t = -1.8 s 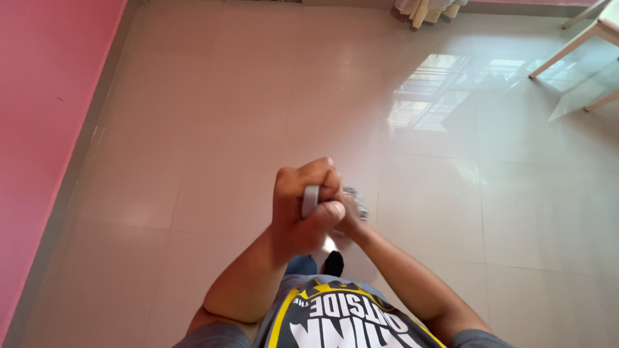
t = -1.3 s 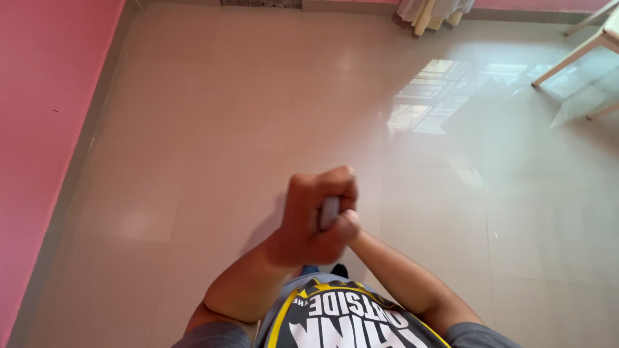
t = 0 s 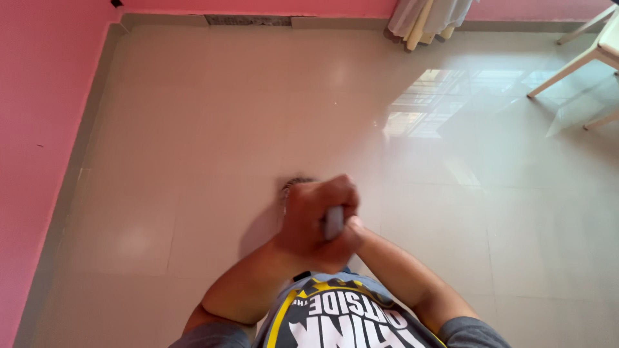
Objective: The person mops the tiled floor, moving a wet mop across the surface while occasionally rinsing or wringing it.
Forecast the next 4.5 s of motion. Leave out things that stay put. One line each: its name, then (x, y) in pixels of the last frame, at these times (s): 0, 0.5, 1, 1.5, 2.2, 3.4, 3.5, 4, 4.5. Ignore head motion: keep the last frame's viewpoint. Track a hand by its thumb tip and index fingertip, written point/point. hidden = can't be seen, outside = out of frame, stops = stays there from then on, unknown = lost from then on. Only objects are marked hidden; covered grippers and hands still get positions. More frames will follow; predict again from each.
spin mop with grey handle and round string head: (325, 213) (340, 187) (357, 168) (335, 127) (342, 105) (348, 46) (362, 21) (368, 37) outside
left hand: (348, 221)/(342, 217) (331, 170)/(320, 170) (383, 144)/(377, 141) (341, 87)/(333, 83) (315, 56)/(310, 56) outside outside outside outside
right hand: (300, 212)/(305, 209) (322, 196)/(327, 194) (320, 181)/(325, 178) (317, 154)/(322, 152) (336, 130)/(340, 128) (330, 59)/(336, 70) (361, 32)/(348, 46) (353, 77)/(357, 77) outside/(343, 7)

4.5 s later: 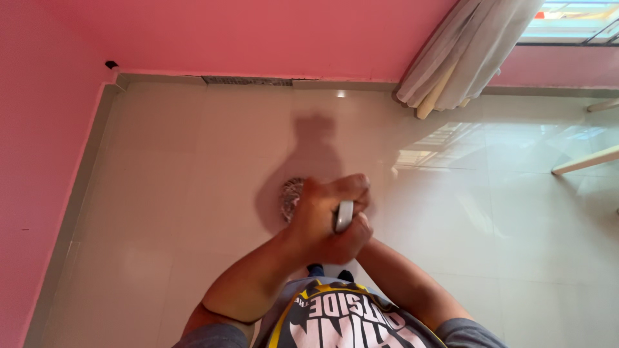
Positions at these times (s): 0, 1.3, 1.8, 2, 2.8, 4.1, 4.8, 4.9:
spin mop with grey handle and round string head: (331, 211) (355, 140) (357, 126) (351, 113) (319, 73) (366, 27) outside outside
left hand: (357, 215)/(353, 212) (342, 101)/(331, 98) (386, 83)/(383, 77) (374, 64)/(368, 63) outside outside outside outside
right hand: (349, 185)/(334, 204) (338, 155)/(346, 155) (322, 143)/(330, 144) (326, 135)/(333, 136) (303, 108)/(308, 108) (358, 72)/(364, 71) (336, 32)/(340, 15) (342, 12)/outside

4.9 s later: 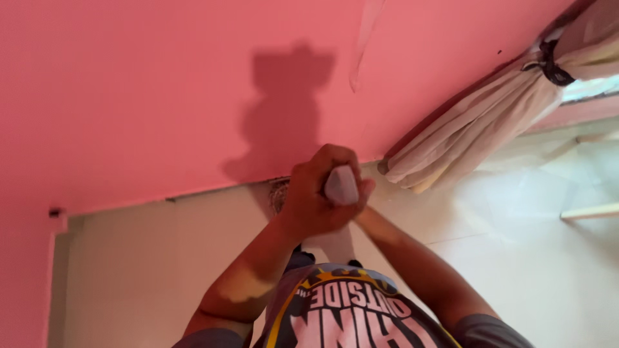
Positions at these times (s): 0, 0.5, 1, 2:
spin mop with grey handle and round string head: (333, 187) (316, 169) (396, 180) (370, 185)
left hand: (368, 185)/(353, 169) (322, 183)/(315, 185) (389, 194)/(387, 196) (365, 212)/(357, 206)
right hand: (322, 197)/(319, 170) (314, 133)/(321, 123) (475, 135)/(467, 159) (425, 134)/(430, 144)

